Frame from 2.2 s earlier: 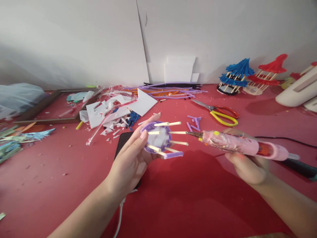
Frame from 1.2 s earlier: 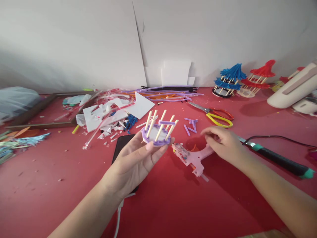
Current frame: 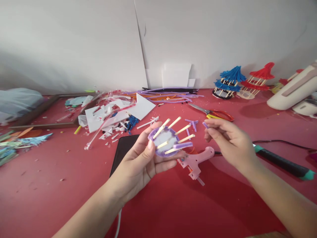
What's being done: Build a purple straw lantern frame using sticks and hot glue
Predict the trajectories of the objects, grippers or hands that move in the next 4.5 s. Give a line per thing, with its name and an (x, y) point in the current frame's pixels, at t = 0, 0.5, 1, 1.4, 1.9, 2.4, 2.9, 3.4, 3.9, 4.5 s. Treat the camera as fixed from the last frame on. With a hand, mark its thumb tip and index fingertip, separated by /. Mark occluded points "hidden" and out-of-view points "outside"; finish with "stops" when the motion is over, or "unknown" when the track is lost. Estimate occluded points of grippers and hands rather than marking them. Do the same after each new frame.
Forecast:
purple lantern frame with wooden sticks: (169, 139) (179, 149) (181, 152) (181, 152) (181, 152) (180, 150) (181, 152) (183, 154) (184, 155) (174, 141)
short purple straw piece: (206, 125) (209, 135) (206, 144) (205, 145) (203, 146) (203, 145) (205, 147) (206, 150) (206, 149) (197, 136)
left hand: (156, 141)/(161, 125) (165, 155)/(168, 134) (169, 158)/(172, 136) (169, 158)/(174, 136) (170, 159)/(173, 136) (165, 155)/(170, 134) (168, 158)/(173, 136) (172, 161)/(176, 137) (174, 163)/(177, 138) (172, 160)/(168, 128)
right hand: (209, 129)/(206, 127) (210, 141)/(209, 138) (204, 148)/(208, 150) (204, 148)/(208, 151) (202, 150)/(207, 153) (219, 139)/(215, 142) (209, 146)/(208, 151) (205, 149)/(209, 156) (204, 148)/(209, 156) (208, 141)/(216, 153)

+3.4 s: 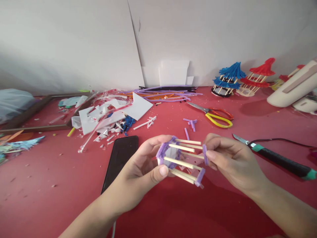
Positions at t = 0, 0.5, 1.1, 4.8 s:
purple lantern frame with wooden sticks: (181, 159) (181, 159) (171, 144) (163, 154)
short purple straw piece: (205, 155) (205, 154) (195, 139) (159, 165)
left hand: (169, 166)/(173, 140) (171, 168)/(174, 141) (169, 165)/(165, 130) (168, 162)/(162, 133)
right hand: (204, 151)/(208, 159) (204, 151)/(209, 159) (207, 142)/(216, 155) unknown

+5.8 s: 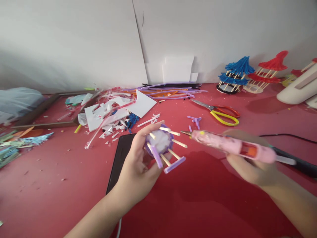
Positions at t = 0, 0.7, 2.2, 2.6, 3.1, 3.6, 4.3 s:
purple lantern frame with wooden sticks: (164, 148) (163, 142) (175, 151) (178, 153) (179, 153) (180, 155) (178, 151)
short purple straw piece: (157, 156) (153, 138) (181, 158) (184, 161) (185, 161) (187, 163) (180, 156)
short purple straw piece: (197, 123) (197, 123) (208, 135) (204, 149) (202, 151) (202, 150) (198, 149)
left hand: (169, 157)/(161, 129) (174, 157)/(160, 130) (167, 161)/(169, 134) (165, 163)/(171, 135) (165, 163)/(172, 136) (166, 164)/(173, 136) (168, 163)/(169, 134)

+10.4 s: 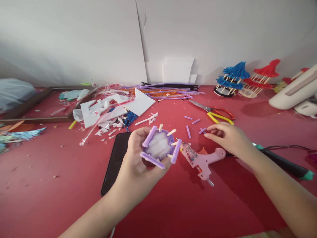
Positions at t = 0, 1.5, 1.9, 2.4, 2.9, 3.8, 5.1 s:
purple lantern frame with wooden sticks: (160, 146) hidden (172, 158) (173, 159) (176, 163) (178, 168) (183, 176)
short purple straw piece: (153, 160) hidden (171, 178) (174, 179) (181, 187) (182, 194) (180, 182)
short purple straw piece: (149, 136) hidden (167, 156) (170, 157) (183, 171) (185, 180) (180, 157)
short purple straw piece: (202, 131) (205, 129) (205, 127) (208, 126) (202, 150) (198, 163) (199, 158)
short purple straw piece: hidden hidden (211, 129) (209, 139) stops
right hand: (206, 133)/(207, 132) (210, 127)/(208, 127) (216, 128)/(209, 121) (209, 129)/(206, 124) (208, 151)/(206, 154) (207, 164)/(204, 166) (210, 170)/(206, 167)

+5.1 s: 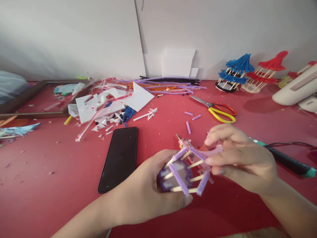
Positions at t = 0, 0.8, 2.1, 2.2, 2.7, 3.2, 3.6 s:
purple lantern frame with wooden sticks: (182, 173) (184, 179) (184, 178) (184, 178) (184, 178) (173, 160) (160, 156)
short purple straw piece: (179, 179) (188, 189) (188, 188) (189, 189) (189, 190) (168, 180) (156, 180)
short purple straw piece: (180, 154) (188, 163) (187, 163) (188, 164) (188, 164) (162, 154) (144, 154)
short purple straw piece: (199, 155) (202, 162) (198, 159) (198, 159) (198, 160) (180, 142) (163, 136)
left hand: (193, 196)/(186, 170) (184, 198)/(188, 174) (182, 197)/(191, 172) (182, 197)/(191, 172) (182, 196)/(194, 168) (182, 173)/(180, 146) (176, 164)/(162, 140)
right hand: (210, 168)/(206, 165) (202, 160)/(205, 163) (200, 159)/(206, 166) (201, 160)/(207, 166) (200, 161)/(207, 167) (223, 151)/(206, 137) (217, 158)/(201, 149)

